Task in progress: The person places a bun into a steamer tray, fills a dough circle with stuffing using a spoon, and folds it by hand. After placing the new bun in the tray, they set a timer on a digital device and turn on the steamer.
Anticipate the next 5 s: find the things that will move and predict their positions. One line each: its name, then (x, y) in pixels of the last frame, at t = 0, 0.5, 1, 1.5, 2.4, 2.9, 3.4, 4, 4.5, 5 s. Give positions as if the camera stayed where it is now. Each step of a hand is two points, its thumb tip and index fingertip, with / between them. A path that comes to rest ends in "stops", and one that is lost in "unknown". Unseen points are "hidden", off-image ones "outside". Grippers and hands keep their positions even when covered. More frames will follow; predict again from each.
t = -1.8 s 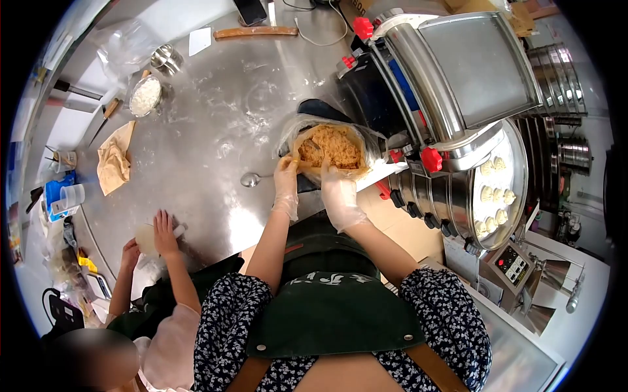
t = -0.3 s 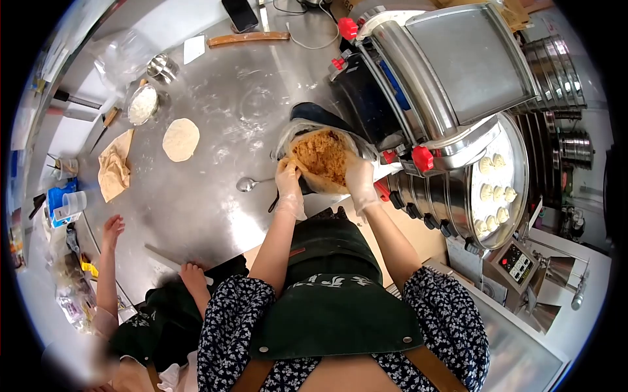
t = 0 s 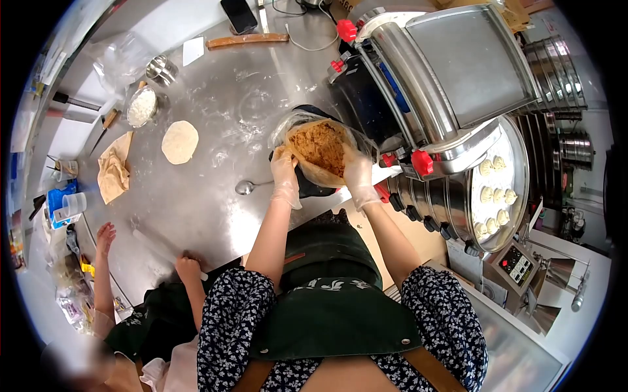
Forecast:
left hand: (288, 147)/(290, 146) (290, 152)/(292, 151) (290, 153)/(291, 151) (288, 153)/(290, 151) (286, 149)/(288, 149) (308, 167)/(302, 173) (317, 178)/(316, 177) (315, 173)/(311, 169) (313, 180)/(309, 174) (310, 173)/(307, 170)
right hand: (350, 157)/(345, 144) (347, 165)/(343, 156) (341, 168)/(337, 156) (346, 187)/(337, 163) (338, 187)/(329, 164) (350, 206)/(343, 186) (357, 206)/(356, 187) (348, 211)/(344, 195) (346, 198)/(342, 194) (348, 205)/(345, 201)

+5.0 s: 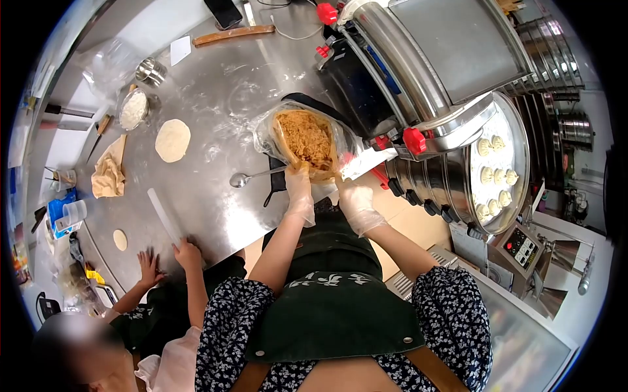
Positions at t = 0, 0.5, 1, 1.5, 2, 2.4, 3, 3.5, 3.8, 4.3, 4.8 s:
clear plastic bag of orange filling: (304, 141) (307, 140) (307, 142) (307, 139) (309, 139) (312, 130) (312, 130) (312, 130) (312, 130) (307, 142) (307, 143)
round dough wrapper: (173, 140) (173, 140) (173, 140) (173, 140) (173, 140) (172, 141) (177, 142) (178, 171) (225, 178) (258, 192) (270, 203)
left hand: (303, 161)/(300, 158) (293, 160)/(301, 161) (289, 157)/(291, 159) (284, 160)/(288, 161) (228, 198)/(235, 195) (193, 194)/(201, 188) (181, 182)/(188, 178) (177, 179)/(176, 165) (190, 171)/(205, 149) (233, 187)/(243, 168) (252, 204)/(261, 188)
right hand: (343, 191)/(341, 187) (330, 180)/(326, 173) (327, 183)/(323, 166) (331, 172)/(319, 159) (308, 166)/(312, 135) (177, 128)/(178, 119) (166, 125)/(167, 120) (150, 165)/(148, 155) (231, 138)/(223, 125) (327, 179)/(331, 171) (320, 170)/(312, 159)

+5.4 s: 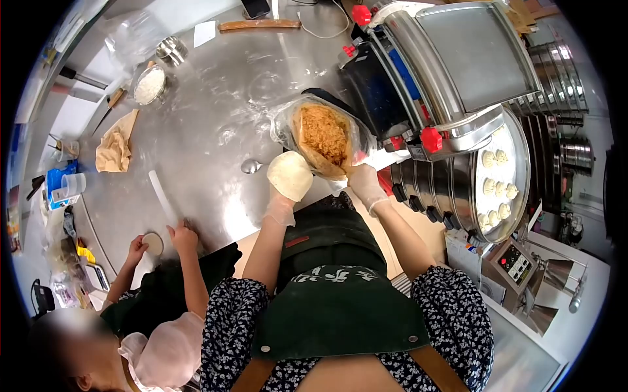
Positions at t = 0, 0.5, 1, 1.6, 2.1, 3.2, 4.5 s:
clear plastic bag of orange filling: (323, 136) (340, 135) stops
round dough wrapper: (289, 175) (294, 175) (268, 177) (311, 126) (300, 127) (302, 136) (292, 140)
metal filling spoon: hidden (324, 160) (329, 152) (322, 128) (314, 128) (321, 134) (353, 139)
left hand: (283, 163)/(293, 154) (290, 157)/(305, 149) (255, 164)/(269, 155) (302, 99)/(320, 104) (287, 100)/(305, 102) (303, 117)/(312, 112) (293, 125)/(295, 117)
right hand: (350, 175)/(348, 177) (326, 162)/(322, 164) (340, 161)/(334, 153) (344, 166)/(335, 138) (338, 162)/(331, 142) (345, 166)/(339, 151) (358, 171)/(358, 146)

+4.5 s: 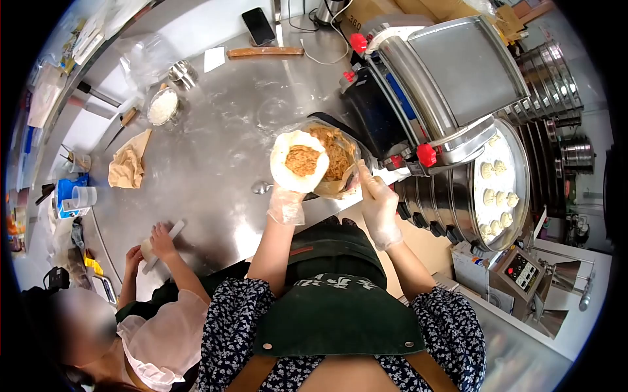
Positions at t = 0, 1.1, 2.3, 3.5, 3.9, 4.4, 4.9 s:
round dough wrapper: (299, 161) (294, 202) (292, 208) (317, 162) (310, 161) (319, 162) (319, 162)
metal filling spoon: (354, 159) (352, 180) (331, 177) (338, 166) stops
left hand: (300, 147)/(302, 140) (293, 189)/(292, 192) (285, 191)/(293, 189) (304, 138)/(323, 134) (302, 140)/(312, 137) (304, 139)/(322, 134) (337, 152)/(327, 142)
right hand: (360, 187)/(359, 165) (367, 198)/(362, 186) (351, 181)/(346, 179) (364, 198)/(352, 177) (355, 190)/(354, 171) (356, 198)/(348, 176) (365, 195)/(349, 173)

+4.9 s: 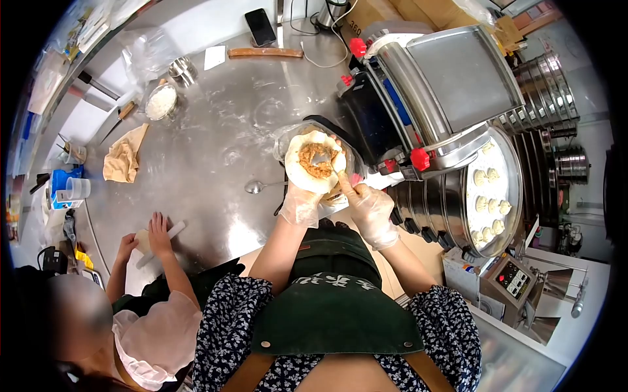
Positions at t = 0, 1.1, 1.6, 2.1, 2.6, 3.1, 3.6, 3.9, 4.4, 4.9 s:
round dough wrapper: (314, 162) (303, 161) (306, 163) (310, 162) (308, 162) (268, 175) (283, 174) (292, 175) (294, 187) (291, 194)
metal filling spoon: (330, 165) (328, 171) (324, 171) (325, 159) (323, 165) (327, 176) (324, 149) stops
left hand: (333, 153)/(323, 142) (289, 137)/(304, 136) (299, 143)/(307, 140) (294, 140)/(314, 136) (294, 139)/(310, 136) (256, 155)/(266, 147) (302, 162)/(288, 148) (296, 158)/(293, 144) (317, 179)/(298, 157) (327, 196)/(296, 163)
right hand: (358, 197)/(343, 174) (350, 197)/(344, 177) (349, 193)/(346, 177) (341, 196)/(337, 175) (340, 197)/(341, 181) (338, 179)/(336, 177) (318, 193)/(320, 175) (324, 191)/(327, 181) (324, 194)/(330, 188) (327, 199)/(320, 182)

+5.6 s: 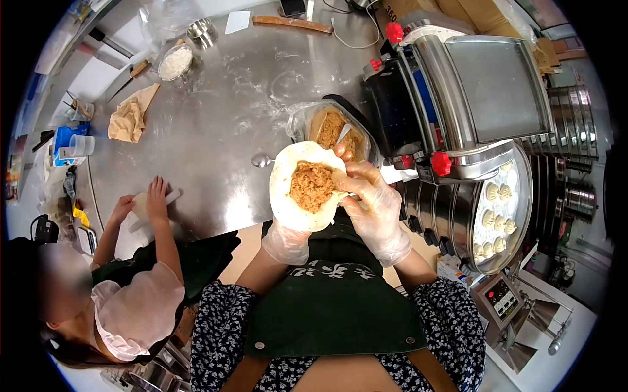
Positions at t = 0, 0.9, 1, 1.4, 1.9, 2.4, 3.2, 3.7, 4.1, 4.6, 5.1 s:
round dough wrapper: (307, 186) (314, 185) (314, 185) (318, 180) (323, 179) (328, 179) (320, 190) (318, 191) (314, 186) (313, 187) (318, 192)
left hand: (329, 185)/(322, 148) (328, 187)/(326, 156) (328, 189)/(328, 158) (328, 185)/(323, 158) (334, 184)/(330, 159) (337, 183)/(336, 169) (338, 187)/(343, 172) (330, 195)/(338, 169) (308, 172)/(315, 158) (319, 192)/(316, 163) (324, 191)/(326, 167)
right hand: (340, 197)/(340, 178) (346, 193)/(341, 176) (346, 194)/(341, 181) (344, 192)/(350, 167) (346, 191)/(348, 165) (349, 188)/(352, 164) (345, 196)/(343, 183) (339, 195)/(338, 181) (333, 195)/(337, 184) (331, 204)/(336, 193) (334, 207)/(339, 195)

